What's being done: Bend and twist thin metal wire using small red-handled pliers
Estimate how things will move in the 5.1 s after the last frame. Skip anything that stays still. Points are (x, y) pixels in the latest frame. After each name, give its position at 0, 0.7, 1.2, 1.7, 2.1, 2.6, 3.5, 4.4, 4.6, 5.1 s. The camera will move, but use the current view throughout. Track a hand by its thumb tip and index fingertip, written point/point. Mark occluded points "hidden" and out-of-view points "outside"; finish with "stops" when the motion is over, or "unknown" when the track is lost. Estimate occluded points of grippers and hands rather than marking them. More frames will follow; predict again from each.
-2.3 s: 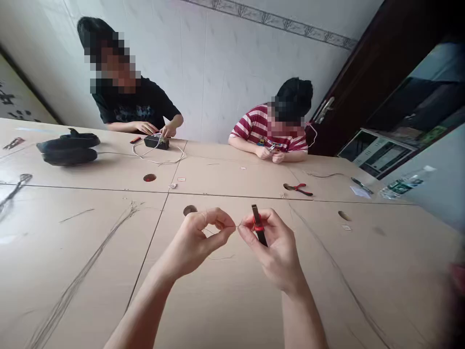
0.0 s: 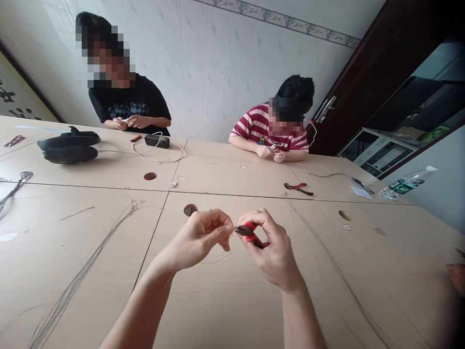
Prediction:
small red-handled pliers: (249, 233) (258, 228) (263, 225) (263, 227) (264, 226) (262, 227) (256, 232) stops
left hand: (235, 227)/(232, 236) (236, 229)/(236, 226) (239, 226)/(239, 229) (234, 222)/(234, 231) (231, 228)/(236, 217) (231, 227)/(234, 228) (233, 229)/(234, 236) (239, 234)/(237, 232) (240, 234)/(241, 225) (234, 227)/(235, 231)
right hand: (244, 234)/(244, 231) (243, 226)/(248, 223) (245, 224)/(250, 223) (244, 225)/(249, 225) (245, 223)/(251, 224) (244, 225)/(250, 224) (243, 231)/(247, 228) (248, 231)/(253, 229) (247, 231)/(252, 228) (246, 227)/(250, 227)

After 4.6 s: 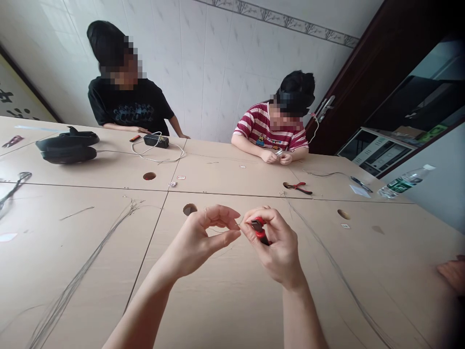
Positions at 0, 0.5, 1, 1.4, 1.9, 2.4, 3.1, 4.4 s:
small red-handled pliers: (259, 231) (259, 229) (259, 229) (261, 231) (259, 230) (264, 229) (256, 227) (257, 219)
thin metal wire: (240, 226) (239, 223) (240, 224) (240, 227) (240, 226) (237, 225) (237, 218) (234, 216)
left hand: (239, 232)/(240, 223) (234, 225)/(234, 229) (232, 225)/(239, 230) (234, 230)/(237, 226) (234, 228)/(236, 228) (231, 224)/(233, 230) (234, 215)/(233, 221) (231, 217)/(231, 228)
right hand: (247, 229)/(251, 226) (245, 225)/(250, 225) (243, 227)/(249, 224) (248, 230)/(253, 227) (248, 231)/(252, 227) (251, 225)/(255, 221) (241, 224)/(245, 221) (241, 220)/(245, 216)

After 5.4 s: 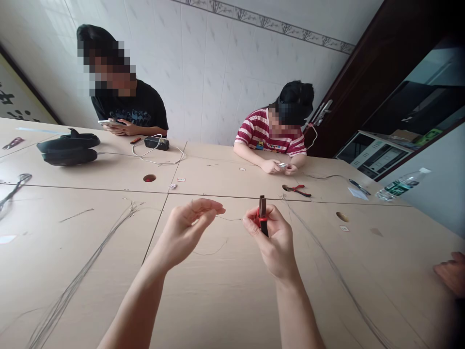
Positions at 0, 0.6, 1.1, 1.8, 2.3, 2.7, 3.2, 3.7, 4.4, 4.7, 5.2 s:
small red-handled pliers: (263, 218) (288, 210) (246, 212) (236, 196) (231, 201) (231, 210) (240, 214) (256, 204) (245, 208) (237, 213) (236, 216)
thin metal wire: (234, 220) (265, 210) (224, 220) (222, 211) (204, 206) (206, 212) (212, 215) (228, 208) (213, 209) (209, 215) (209, 218)
right hand: (247, 218)/(251, 219) (270, 210)/(276, 210) (233, 216)/(238, 215) (223, 201)/(228, 201) (218, 206)/(223, 206) (216, 211)/(221, 211) (222, 214)/(227, 216) (237, 205)/(242, 204) (227, 209)/(232, 208) (218, 215)/(223, 214) (218, 216)/(224, 216)

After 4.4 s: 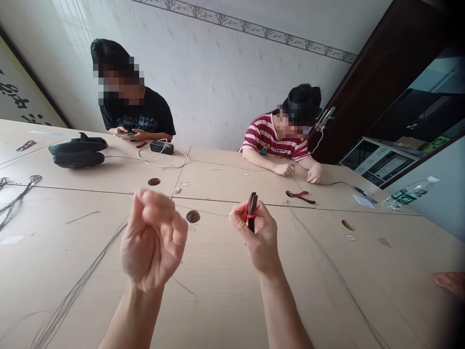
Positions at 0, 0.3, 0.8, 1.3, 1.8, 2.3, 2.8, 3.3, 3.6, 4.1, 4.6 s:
small red-handled pliers: (251, 214) (243, 220) (243, 222) (250, 218) (250, 214) (249, 214) (247, 215) (248, 214) (246, 214) (236, 213) (222, 217)
thin metal wire: (219, 215) (215, 221) (215, 224) (227, 219) (228, 217) (227, 219) (226, 218) (227, 218) (225, 218) (205, 211) (206, 208)
left hand: (143, 194)/(146, 200) (137, 188)/(159, 171) (174, 191)/(192, 177) (221, 207)/(230, 224) (220, 219)/(223, 227) (222, 218)/(222, 229) (220, 218)/(221, 228) (219, 219)/(221, 229) (218, 220)/(219, 229) (201, 212)/(200, 218) (201, 210)/(199, 216)
right hand: (233, 216)/(238, 215) (224, 221)/(229, 220) (224, 222)/(230, 223) (231, 216)/(236, 218) (232, 215)/(237, 215) (231, 215)/(237, 215) (230, 215)/(236, 216) (230, 216)/(235, 216) (228, 216)/(234, 216) (232, 219)/(232, 210) (224, 224)/(218, 215)

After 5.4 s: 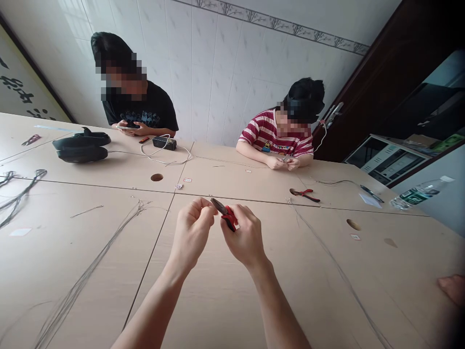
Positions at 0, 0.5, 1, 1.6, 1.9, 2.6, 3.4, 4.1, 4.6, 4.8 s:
small red-handled pliers: (227, 215) (232, 213) (235, 214) (235, 213) (236, 213) (241, 213) (253, 211) (254, 214) (252, 213) (249, 212)
thin metal wire: (214, 205) (223, 211) (229, 213) (230, 213) stops
left hand: (211, 211)/(210, 219) (221, 212)/(220, 224) (227, 211)/(206, 230) (226, 213)/(207, 231) (226, 212)/(207, 229) (230, 210)/(226, 220) (230, 210)/(228, 215) (230, 212)/(230, 212) (229, 209)/(228, 217) (229, 210)/(229, 217)
right hand: (227, 219)/(225, 222) (230, 216)/(231, 222) (232, 216)/(237, 224) (234, 216)/(238, 223) (234, 216)/(239, 223) (236, 215)/(240, 223) (240, 211)/(239, 219) (237, 214)/(241, 222) (235, 214)/(236, 216) (234, 212)/(236, 215)

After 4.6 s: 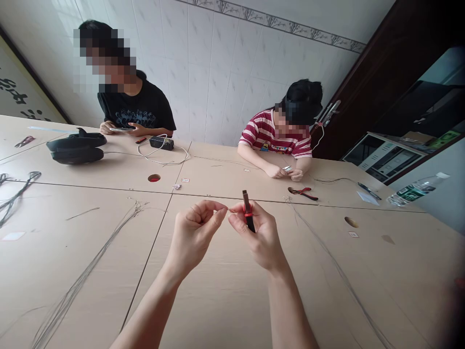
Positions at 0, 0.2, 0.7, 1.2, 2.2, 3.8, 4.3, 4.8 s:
small red-handled pliers: (248, 213) (246, 212) (248, 213) (248, 214) (247, 216) (250, 206) (243, 205) (229, 218)
thin metal wire: (228, 210) (229, 210) (228, 211) (228, 212) (227, 213) (215, 208) (216, 210) (207, 228)
right hand: (231, 215)/(232, 216) (231, 213)/(232, 216) (232, 214)/(233, 220) (232, 214)/(234, 222) (230, 215)/(235, 224) (238, 205)/(241, 213) (232, 206)/(235, 213) (220, 218)/(222, 223)

